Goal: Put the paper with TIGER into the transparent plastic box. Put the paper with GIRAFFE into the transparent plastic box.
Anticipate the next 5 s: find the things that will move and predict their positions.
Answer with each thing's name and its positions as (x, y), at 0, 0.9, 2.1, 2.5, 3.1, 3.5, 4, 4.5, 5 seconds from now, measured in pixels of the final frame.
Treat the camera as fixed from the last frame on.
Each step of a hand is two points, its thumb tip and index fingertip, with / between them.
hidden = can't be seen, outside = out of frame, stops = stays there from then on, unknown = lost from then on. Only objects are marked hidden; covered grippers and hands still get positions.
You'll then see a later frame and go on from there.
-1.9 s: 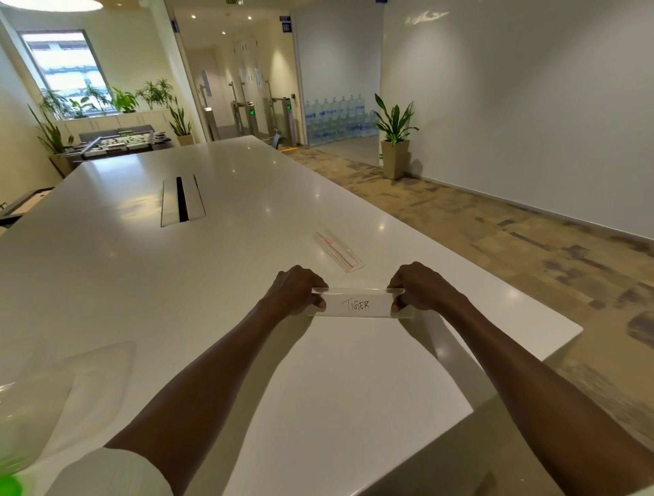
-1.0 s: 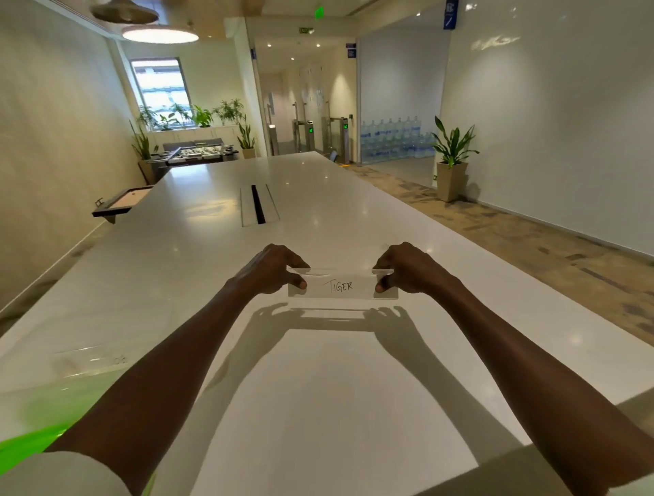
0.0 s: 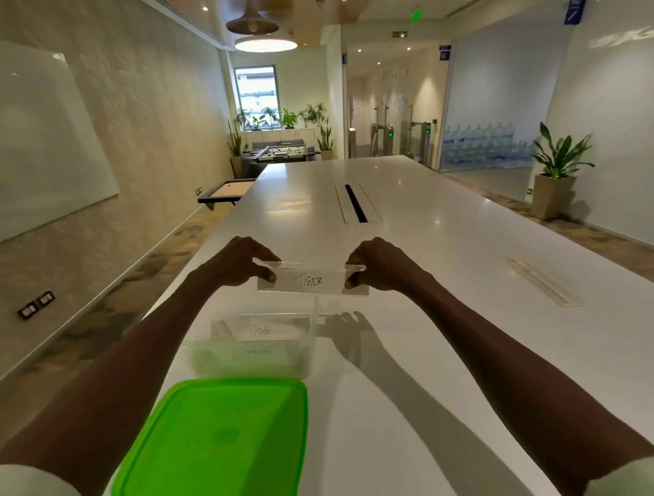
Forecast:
TIGER paper in clear holder: (312, 279) (257, 306) (255, 329) stops
left hand: (270, 280)/(276, 263) (221, 307)/(226, 290) (235, 307)/(233, 290) (274, 287)/(272, 271) (375, 270)/(369, 267) (431, 270)/(422, 257) (483, 267)/(472, 256) (498, 276)/(487, 266) (491, 283)/(481, 275)
right hand: (349, 285)/(348, 269) (288, 309)/(291, 289) (282, 308)/(283, 292) (307, 277)/(309, 266) (418, 287)/(417, 283) (491, 289)/(490, 283) (552, 287)/(567, 275) (560, 278)/(567, 280) (560, 278)/(558, 278)

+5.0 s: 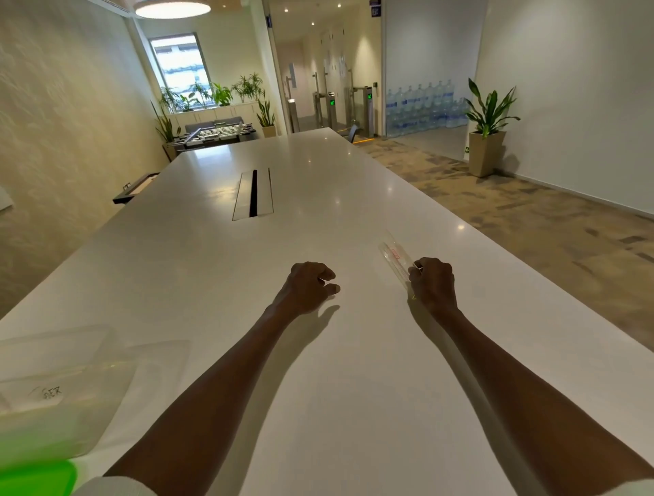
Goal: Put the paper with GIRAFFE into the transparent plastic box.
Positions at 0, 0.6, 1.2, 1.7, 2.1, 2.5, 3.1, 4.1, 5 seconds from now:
GIRAFFE paper in clear holder: (399, 260) (385, 268) (370, 289) (370, 288) (369, 288) (367, 288) (367, 288) (278, 272) (49, 336)
left hand: (337, 287)/(332, 278) (330, 277)/(322, 250) (329, 284)/(328, 266) (323, 284)/(321, 273) (326, 286)/(324, 275) (326, 288)/(326, 269) (326, 284)/(329, 273) (226, 269)/(231, 255) outside
right hand: (415, 268)/(417, 267) (424, 267)/(416, 269) (402, 281)/(400, 284) (392, 274)/(398, 281) (403, 288)/(400, 279) (405, 290)/(402, 274) (411, 286)/(400, 277) (322, 269)/(320, 251) (102, 324)/(109, 302)

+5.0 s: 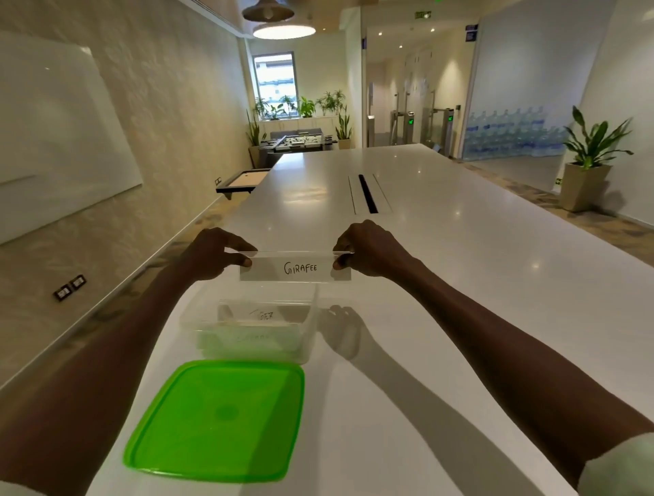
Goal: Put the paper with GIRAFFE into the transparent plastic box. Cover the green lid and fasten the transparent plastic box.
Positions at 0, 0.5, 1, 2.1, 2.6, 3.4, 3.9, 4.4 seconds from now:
GIRAFFE paper in clear holder: (296, 268) (253, 284) (254, 292) (260, 308) (402, 308) stops
transparent plastic box: (251, 325) (251, 325) (251, 325) (251, 325) (251, 325) (249, 321) (251, 319) (329, 305)
left hand: (246, 264)/(252, 251) (210, 282)/(215, 269) (215, 288)/(221, 275) (221, 299)/(230, 296) (225, 287)/(230, 279) (197, 293)/(199, 303) (202, 285)/(206, 294) (270, 269)/(270, 277)
right hand: (338, 265)/(337, 251) (295, 283)/(295, 267) (294, 295)/(297, 280) (299, 312)/(302, 295) (288, 290)/(294, 280) (317, 281)/(322, 304) (315, 283)/(316, 303) (392, 263)/(397, 285)

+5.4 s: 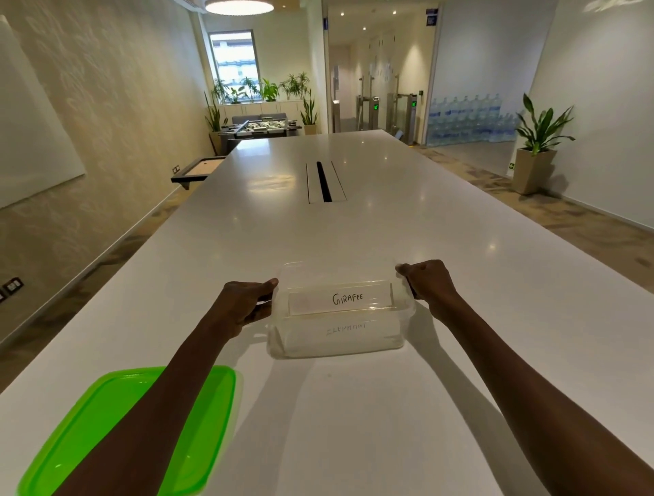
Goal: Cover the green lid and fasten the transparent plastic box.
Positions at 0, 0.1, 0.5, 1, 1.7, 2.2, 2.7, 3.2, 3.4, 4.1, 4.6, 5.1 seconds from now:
green plastic lid: (138, 432) (138, 432) (138, 432) (138, 432) (141, 417) (135, 329) (176, 234) (290, 247) (320, 263) (341, 284) stops
left hand: (276, 281)/(278, 289) (276, 281)/(277, 289) (232, 291)/(232, 297) (136, 348)/(125, 342) (97, 364)/(97, 361) (55, 269)/(60, 259) (82, 221)/(70, 209) (213, 262)/(213, 255) (255, 286)/(247, 276) (277, 299)/(273, 292) (281, 301)/(273, 294) (284, 304)/(278, 306)
right hand: (397, 269)/(405, 287) (397, 267)/(405, 285) (378, 240)/(393, 235) (232, 314)/(240, 313) (234, 366)/(241, 362) (224, 294)/(231, 289) (275, 215)/(273, 226) (357, 250)/(364, 242) (378, 261)/(388, 251) (397, 276)/(405, 274) (400, 284)/(403, 273) (402, 293)/(406, 279)

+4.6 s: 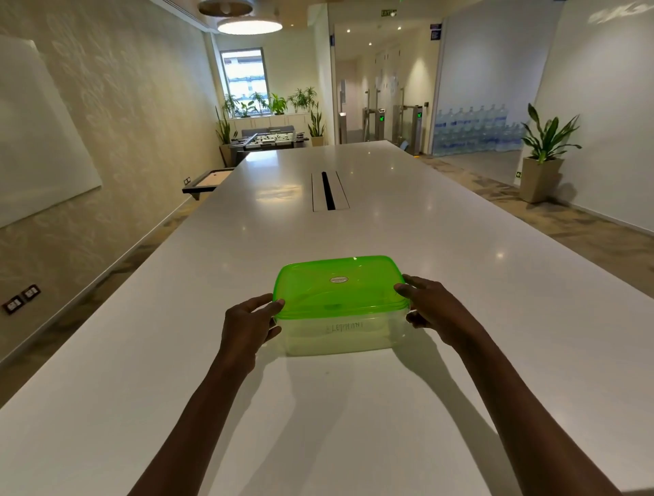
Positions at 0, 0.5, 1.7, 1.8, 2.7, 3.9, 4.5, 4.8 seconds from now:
left hand: (282, 301)/(275, 294) (285, 304)/(279, 306) (287, 306)/(278, 314) (292, 302)/(266, 294) (373, 288)/(360, 270) (286, 272)/(280, 280) (282, 301)/(277, 317) (283, 303)/(275, 319)
right hand: (395, 285)/(400, 276) (397, 294)/(402, 282) (384, 260)/(399, 270) (380, 256)/(394, 266) (382, 260)/(386, 263) (284, 279)/(291, 278) (296, 334)/(294, 309) (299, 333)/(295, 310)

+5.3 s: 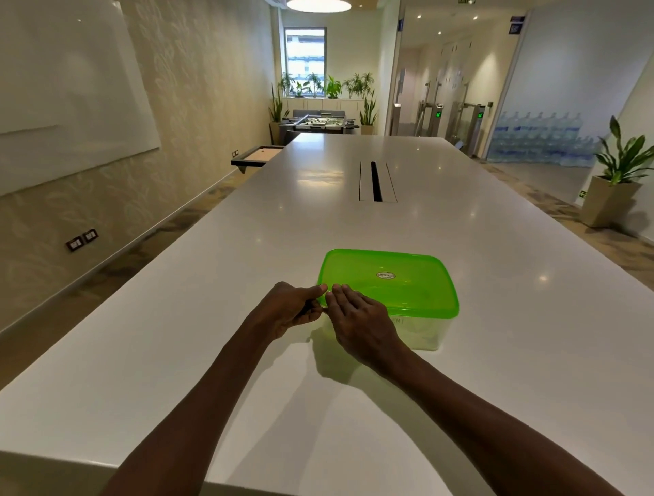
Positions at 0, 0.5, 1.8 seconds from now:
left hand: (326, 288)/(319, 301) (337, 278)/(312, 266) (384, 271)/(357, 246)
right hand: (339, 320)/(335, 298) (381, 278)/(384, 270) (396, 268)/(415, 253)

